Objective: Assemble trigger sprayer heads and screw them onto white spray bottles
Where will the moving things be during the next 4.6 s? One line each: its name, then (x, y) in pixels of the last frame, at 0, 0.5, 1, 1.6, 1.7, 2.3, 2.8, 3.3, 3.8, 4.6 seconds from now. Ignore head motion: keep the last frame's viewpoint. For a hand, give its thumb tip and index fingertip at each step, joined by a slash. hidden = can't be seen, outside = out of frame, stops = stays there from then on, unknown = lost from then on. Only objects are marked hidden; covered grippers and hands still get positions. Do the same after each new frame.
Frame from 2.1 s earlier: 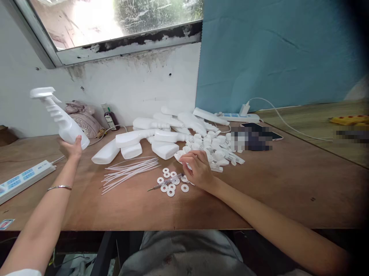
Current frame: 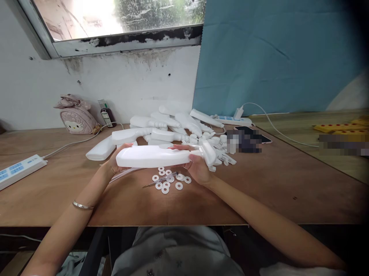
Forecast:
white spray bottle: (151, 156) (129, 134) (125, 148) (120, 171) (122, 169) (135, 153) (160, 109) (148, 115) (132, 139) (78, 140)
white trigger sprayer head: (208, 153) (207, 149) (198, 153) (196, 153) (196, 153) (190, 154) (200, 152) (200, 149) (185, 158) (178, 173)
left hand: (132, 146)/(136, 148) (113, 137)/(125, 138) unknown
right hand: (189, 155)/(177, 148) (187, 152)/(185, 149) (179, 158)/(181, 161) (177, 159)/(186, 164) (177, 159)/(183, 164) (176, 159)/(171, 156) (189, 151)/(190, 145) (186, 154)/(185, 146) (169, 167)/(167, 160) (168, 178)/(168, 175)

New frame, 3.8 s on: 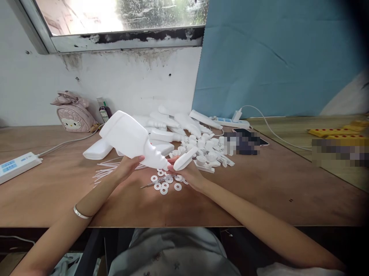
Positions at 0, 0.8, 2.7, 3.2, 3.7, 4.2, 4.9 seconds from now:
white spray bottle: (131, 139) (75, 138) (126, 140) (114, 175) (109, 182) stops
white trigger sprayer head: (185, 159) (177, 174) (177, 156) (170, 164) (167, 163) (150, 182) (149, 200)
left hand: (145, 155)/(148, 142) (77, 134)/(93, 129) (114, 139)/(118, 131) (102, 184)/(90, 163) (101, 192)/(82, 170) (140, 215)/(140, 197) (151, 202)/(155, 191)
right hand: (168, 167)/(167, 161) (168, 179)/(167, 176) (163, 159)/(169, 159) (159, 168)/(162, 166) (163, 167)/(164, 164) (155, 190)/(153, 180) (172, 174)/(170, 172)

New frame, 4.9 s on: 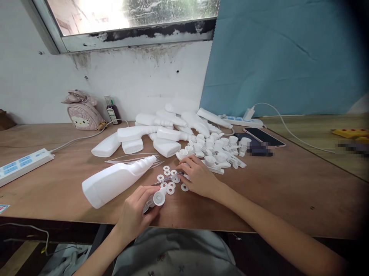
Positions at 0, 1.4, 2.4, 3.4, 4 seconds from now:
clear-handled screwdriver: (172, 178) (181, 221) (189, 222) (197, 187) (198, 185)
right hand: (179, 174)/(177, 171) (179, 248)/(189, 233) (173, 209)/(180, 217) (179, 189)/(191, 190) (180, 189)/(193, 188)

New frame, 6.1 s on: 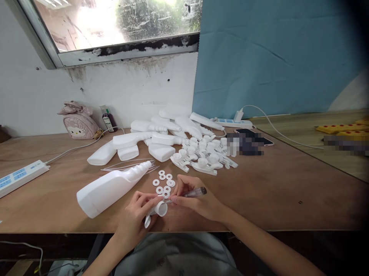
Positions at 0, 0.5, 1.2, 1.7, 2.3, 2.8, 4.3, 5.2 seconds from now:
white trigger sprayer head: (157, 210) (156, 212) (156, 213) (156, 213) (150, 203) (146, 202) (175, 190) (194, 176)
clear-handled screwdriver: (190, 195) (191, 200) (195, 208) (192, 212) (202, 199) (180, 214) (183, 202) (197, 184)
left hand: (153, 213)/(165, 199) (159, 216)/(165, 197) (159, 215)/(164, 200) (159, 216)/(165, 200) (154, 207)/(154, 195) (153, 204)/(152, 199) (157, 212)/(157, 198) (156, 211)/(160, 207)
right hand: (171, 199)/(181, 199) (166, 206)/(171, 201) (167, 208)/(170, 207) (165, 214)/(170, 211) (172, 191)/(177, 193) (173, 190)/(174, 194) (187, 179)/(185, 185) (200, 164)/(199, 166)

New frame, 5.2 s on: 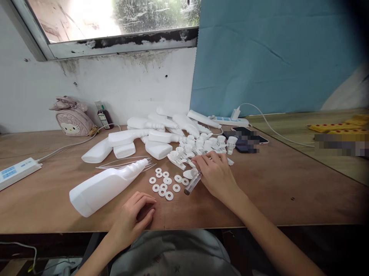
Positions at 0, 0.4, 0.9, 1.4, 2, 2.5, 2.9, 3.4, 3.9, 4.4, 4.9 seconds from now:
white trigger sprayer head: (191, 174) (195, 178) (200, 184) (200, 184) (200, 184) (199, 186) (195, 192) (174, 201) (161, 206) (159, 208) (156, 215)
clear-handled screwdriver: (194, 182) (174, 196) (168, 201) (200, 163) (205, 175) stops
white ring washer: (169, 196) (169, 196) (169, 196) (169, 196) (169, 196) (167, 201) (161, 223) (157, 218) (157, 212) (157, 205) (156, 212)
left hand: (152, 209)/(156, 205) (154, 217)/(157, 198) (153, 208)/(156, 207) (150, 206)/(153, 202) (155, 213)/(162, 199) (159, 229)/(169, 206) (162, 229)/(162, 227) (154, 213)/(150, 219) (155, 207)/(149, 215) (155, 216)/(154, 201) (158, 220)/(157, 216)
right hand: (197, 162)/(196, 164) (182, 175)/(182, 179) (173, 194)/(170, 196) (218, 164)/(217, 167) (221, 174)/(222, 179) (209, 198)/(198, 186) (206, 195)/(197, 195) (182, 210)/(174, 201) (167, 220)/(159, 203) (166, 213)/(159, 205) (168, 217)/(158, 215)

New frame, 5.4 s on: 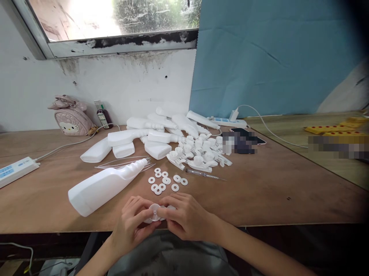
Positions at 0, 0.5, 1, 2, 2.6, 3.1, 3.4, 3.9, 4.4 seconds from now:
white trigger sprayer head: (156, 213) (154, 210) (154, 211) (157, 207) (155, 209) (152, 208) (152, 207) (152, 206) (153, 204)
left hand: (156, 219)/(158, 215) (155, 218)/(156, 215) (156, 218)/(156, 212) (153, 219)/(157, 218) (153, 217)/(156, 213) (151, 216)/(156, 212) (151, 217)/(155, 212) (96, 198)/(97, 193) (88, 185)/(92, 183)
right hand: (169, 217)/(155, 215) (167, 216)/(155, 214) (167, 218)/(157, 212) (160, 216)/(163, 213) (159, 218)/(158, 213) (159, 215)/(153, 210) (159, 216)/(155, 211) (160, 214)/(162, 215) (161, 214)/(162, 214)

